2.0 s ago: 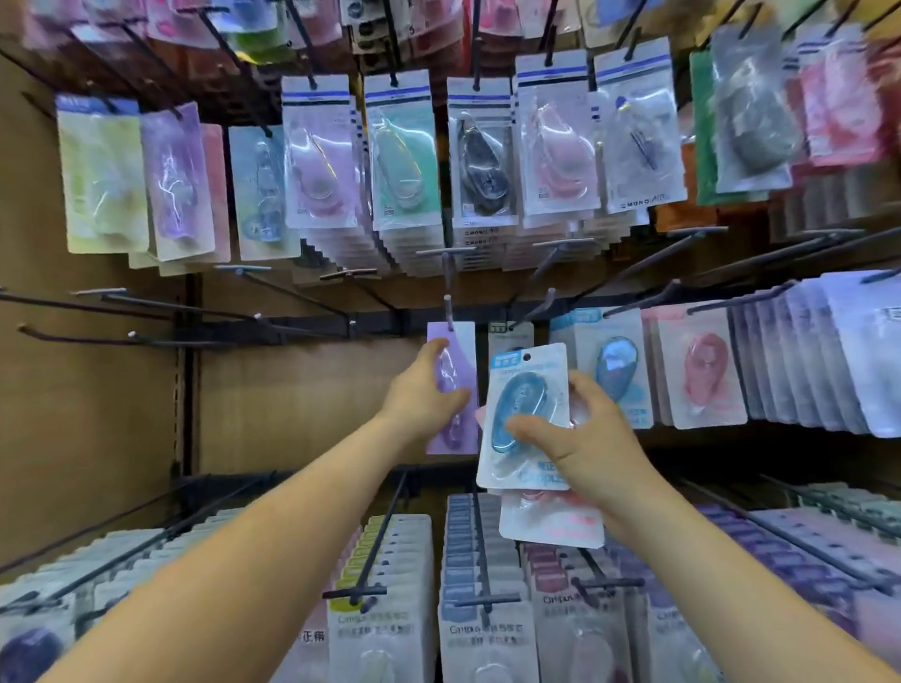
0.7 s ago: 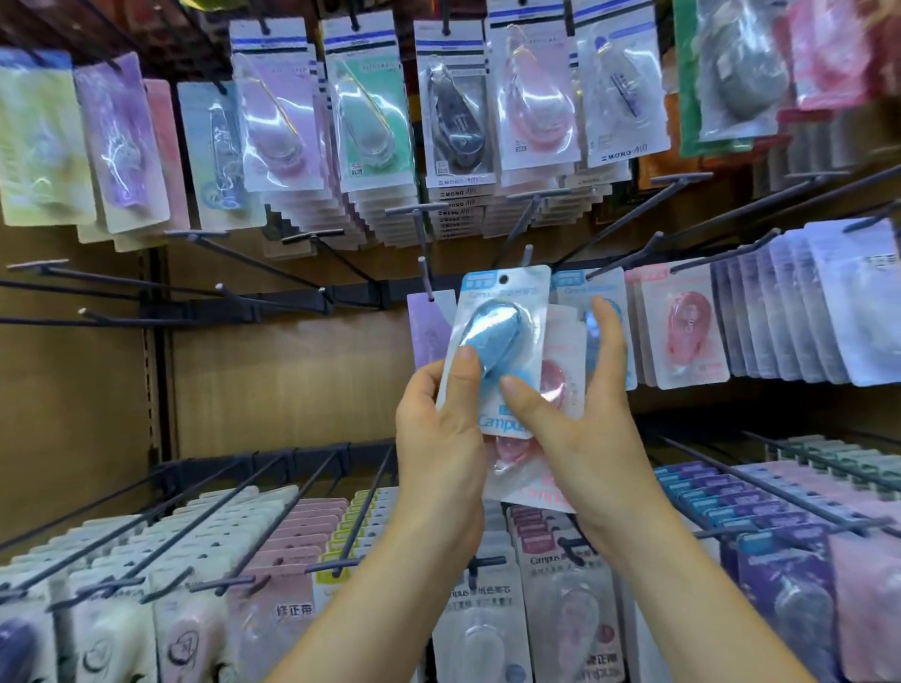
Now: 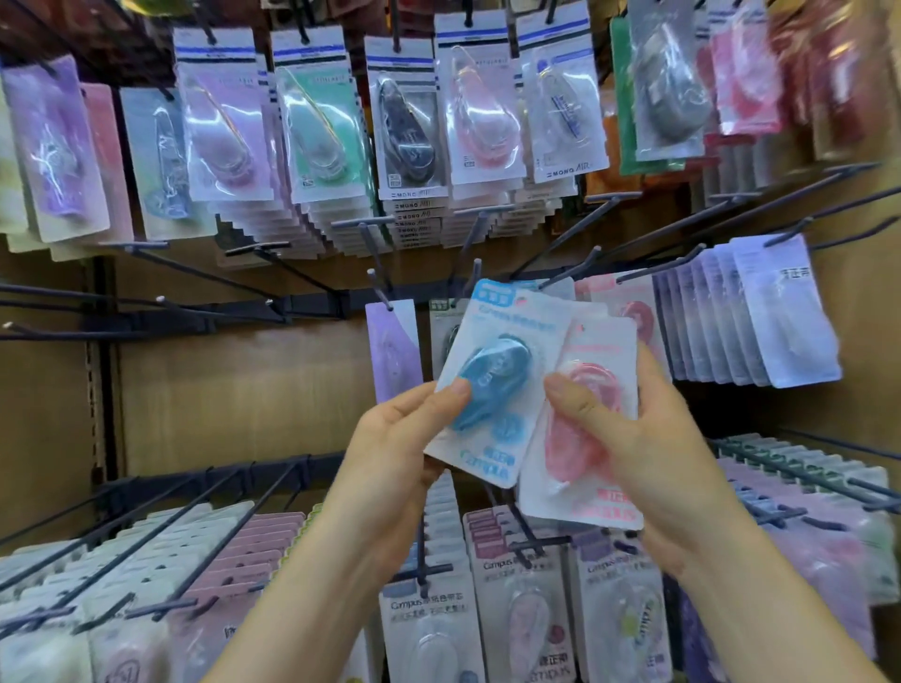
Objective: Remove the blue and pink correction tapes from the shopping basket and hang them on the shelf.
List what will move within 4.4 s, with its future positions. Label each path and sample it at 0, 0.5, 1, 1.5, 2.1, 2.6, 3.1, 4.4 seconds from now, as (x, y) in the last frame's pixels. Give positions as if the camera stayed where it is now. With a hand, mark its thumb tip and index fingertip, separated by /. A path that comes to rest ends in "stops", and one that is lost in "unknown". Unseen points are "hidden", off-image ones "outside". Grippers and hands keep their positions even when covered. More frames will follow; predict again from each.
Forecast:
blue Campus correction tape pack: (497, 382) (591, 326) (573, 333) (565, 335) (617, 283) stops
pink Campus correction tape pack: hidden (720, 283) (704, 278) (657, 390) (649, 390) (720, 373) (752, 346) (633, 330)
pink Campus correction tape pack: (581, 420) (725, 405) (717, 396) (716, 421) (716, 405) (649, 369) (583, 374) (577, 367)
left hand: (470, 392)/(493, 392) (572, 331)/(556, 326) (558, 330)/(530, 293) (573, 352)/(557, 298) (736, 442)/(708, 343) (675, 404)/(635, 329) (602, 389)/(576, 346) (588, 366)/(569, 341)
right hand: (551, 384)/(567, 329) (683, 379)/(716, 308) (669, 377)/(707, 305) (670, 394)/(695, 339) (735, 346)/(691, 317) (698, 376)/(719, 315) (773, 333)/(773, 306) (629, 340)/(645, 318)

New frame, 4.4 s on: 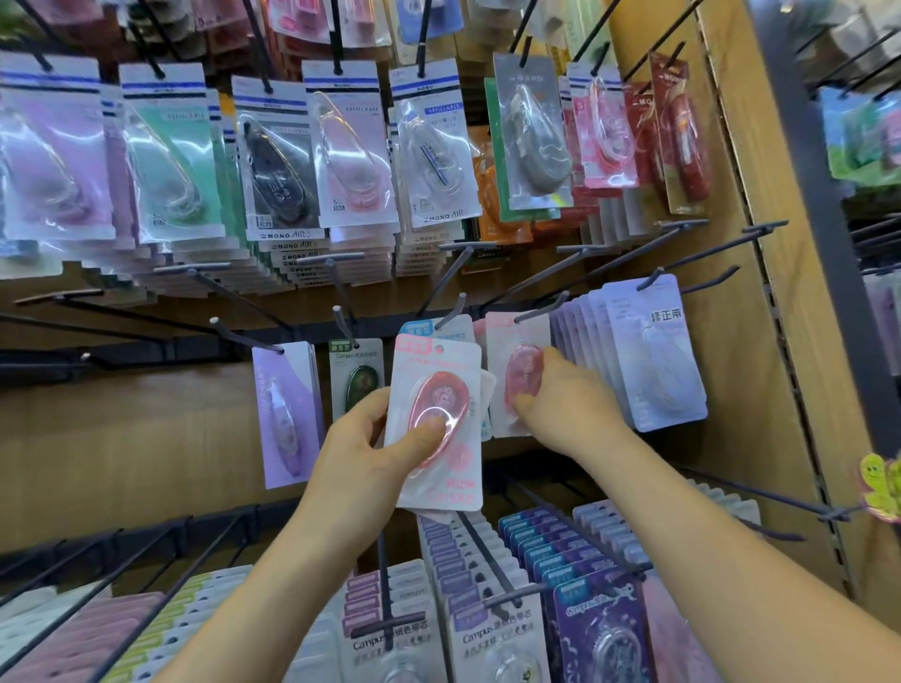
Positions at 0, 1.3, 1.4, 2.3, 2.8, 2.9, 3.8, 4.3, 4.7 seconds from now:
pink Campus correction tape pack: (520, 373) (525, 322) (525, 322) (525, 322) (525, 322) hidden hidden hidden hidden
pink Campus correction tape pack: (436, 421) (567, 427) (572, 413) (533, 373) (535, 375) (528, 410) stops
pink Campus correction tape pack: (483, 394) (517, 411) (524, 396) (443, 397) (449, 410) (459, 407) (583, 360) (592, 363) (598, 369)
left hand: (446, 420)/(441, 390) (509, 351)/(529, 404) (516, 340)/(530, 394) (431, 370)/(454, 340) (443, 409)/(440, 360) (451, 409)/(454, 369) (555, 272)/(568, 282) (559, 276)/(578, 283) (542, 296)/(553, 290)
right hand: (519, 383)/(536, 359) (567, 394)/(567, 383) (533, 442)/(561, 376) (519, 383)/(556, 345) (530, 380)/(548, 349) (509, 396)/(504, 398) (601, 395)/(595, 417) (602, 401)/(595, 442) (618, 401)/(614, 431)

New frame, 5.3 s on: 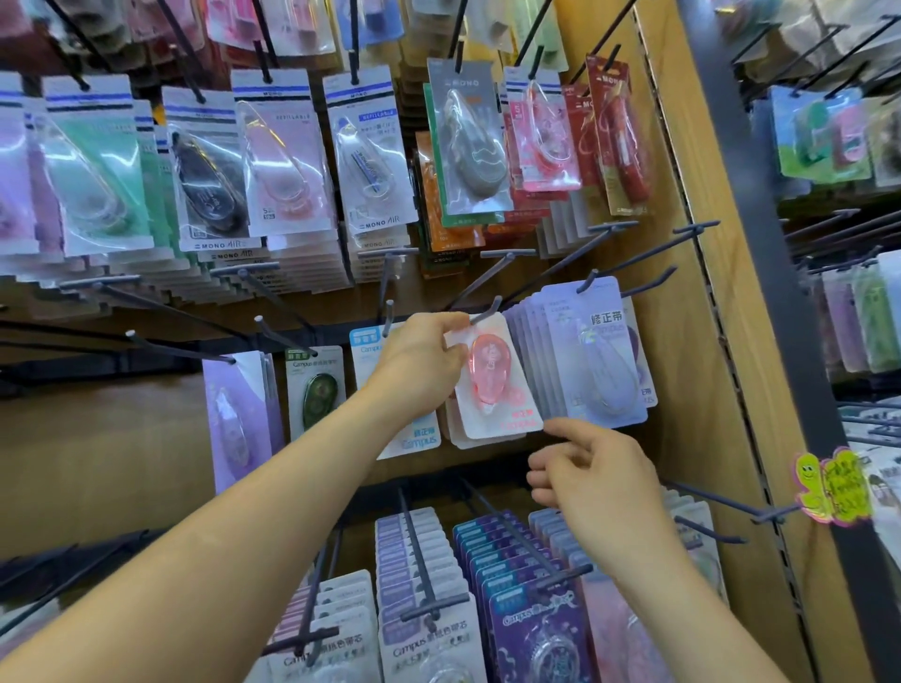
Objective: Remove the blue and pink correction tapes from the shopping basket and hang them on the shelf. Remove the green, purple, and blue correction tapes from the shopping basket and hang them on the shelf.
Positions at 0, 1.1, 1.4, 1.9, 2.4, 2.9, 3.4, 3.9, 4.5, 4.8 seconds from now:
left hand: (464, 341)/(467, 305) outside unknown
right hand: (557, 448)/(536, 415) outside unknown

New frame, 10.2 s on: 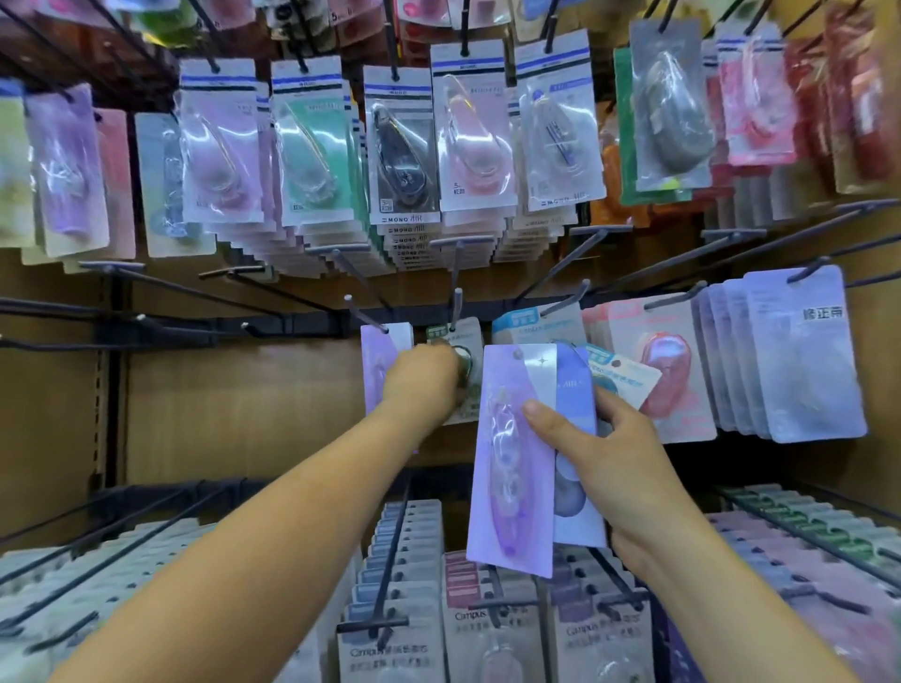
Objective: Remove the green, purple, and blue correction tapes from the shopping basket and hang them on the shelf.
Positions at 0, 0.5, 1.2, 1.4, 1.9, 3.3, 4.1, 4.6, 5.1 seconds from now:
green Campus correction tape pack: (455, 368) (443, 350) stops
purple correction tape pack: (512, 458) (488, 464) (352, 412) (350, 388) (350, 395) (376, 389) (372, 438) stops
blue Campus correction tape pack: (619, 383) (597, 377) (588, 375) (569, 374) (501, 381) (508, 380) (486, 405) (455, 420) (517, 387)
periwinkle MONO correction tape box: (576, 448) (555, 449) (533, 471) (511, 473) (446, 496) (440, 461) (336, 432) (369, 439) (421, 508)
green Campus correction tape pack: hidden hidden hidden hidden (498, 442) (502, 516) (462, 504) (459, 545) (489, 492)
left hand: (446, 377)/(441, 369) (479, 346)/(492, 364) (325, 309)/(335, 311) (340, 290)/(349, 287) (356, 291)/(363, 297) (383, 389)/(392, 348) (355, 414)/(326, 325) (427, 412)/(437, 418) (488, 478)/(500, 464)
right hand: (525, 404)/(528, 390) (499, 408)/(511, 384) (495, 422)/(508, 401) (486, 422)/(483, 414) (422, 446)/(423, 414) (425, 429)/(444, 390) (464, 402)/(451, 394) (425, 449)/(423, 420) (511, 400)/(532, 330)

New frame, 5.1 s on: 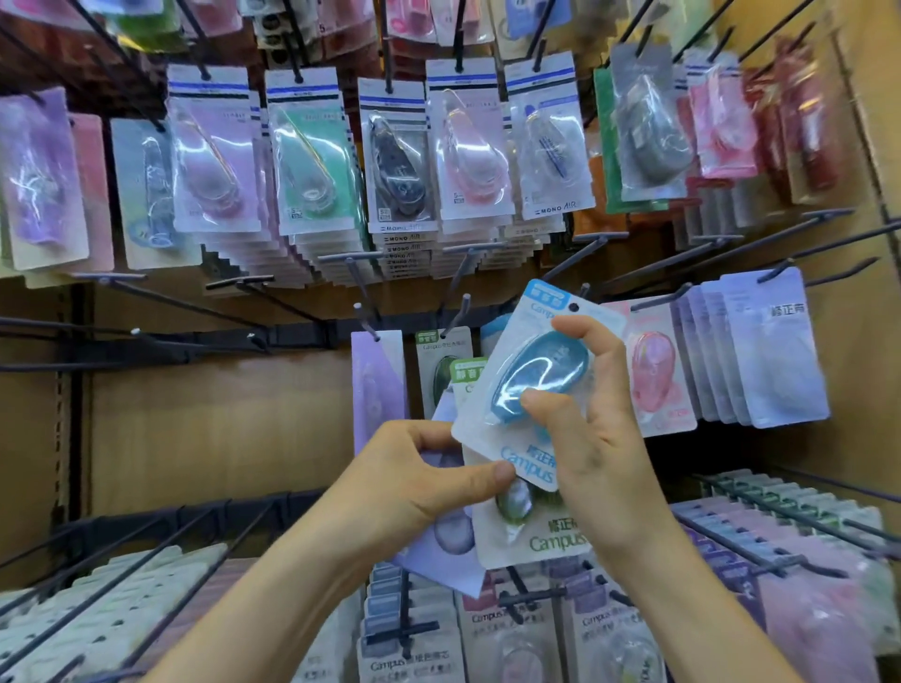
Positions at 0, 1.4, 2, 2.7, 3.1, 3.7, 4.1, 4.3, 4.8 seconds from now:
blue Campus correction tape pack: (539, 383) (547, 370) (559, 373) stops
periwinkle MONO correction tape box: (448, 507) (410, 478) (499, 530) (529, 547) (527, 558) (510, 515) (512, 505) (515, 502) (492, 505)
green Campus correction tape pack: (515, 486) (467, 436) (496, 420) (475, 425) (457, 429) (474, 380) (474, 382) (479, 386) (460, 382)
left hand: (511, 473)/(522, 459) (453, 435)/(471, 430) (477, 410)/(507, 400) (452, 325)/(453, 325) (431, 330)/(433, 332) (475, 274)/(477, 290) (470, 293)/(478, 313) (457, 313)/(457, 311) (482, 380)/(457, 338)
right hand: (532, 396)/(549, 328) (529, 381)/(575, 341) (502, 440)/(488, 391) (497, 462)/(502, 484) (492, 458)/(513, 498) (501, 409)/(521, 474) (502, 400)/(511, 449) (508, 402)/(518, 452) (480, 415)/(512, 466)

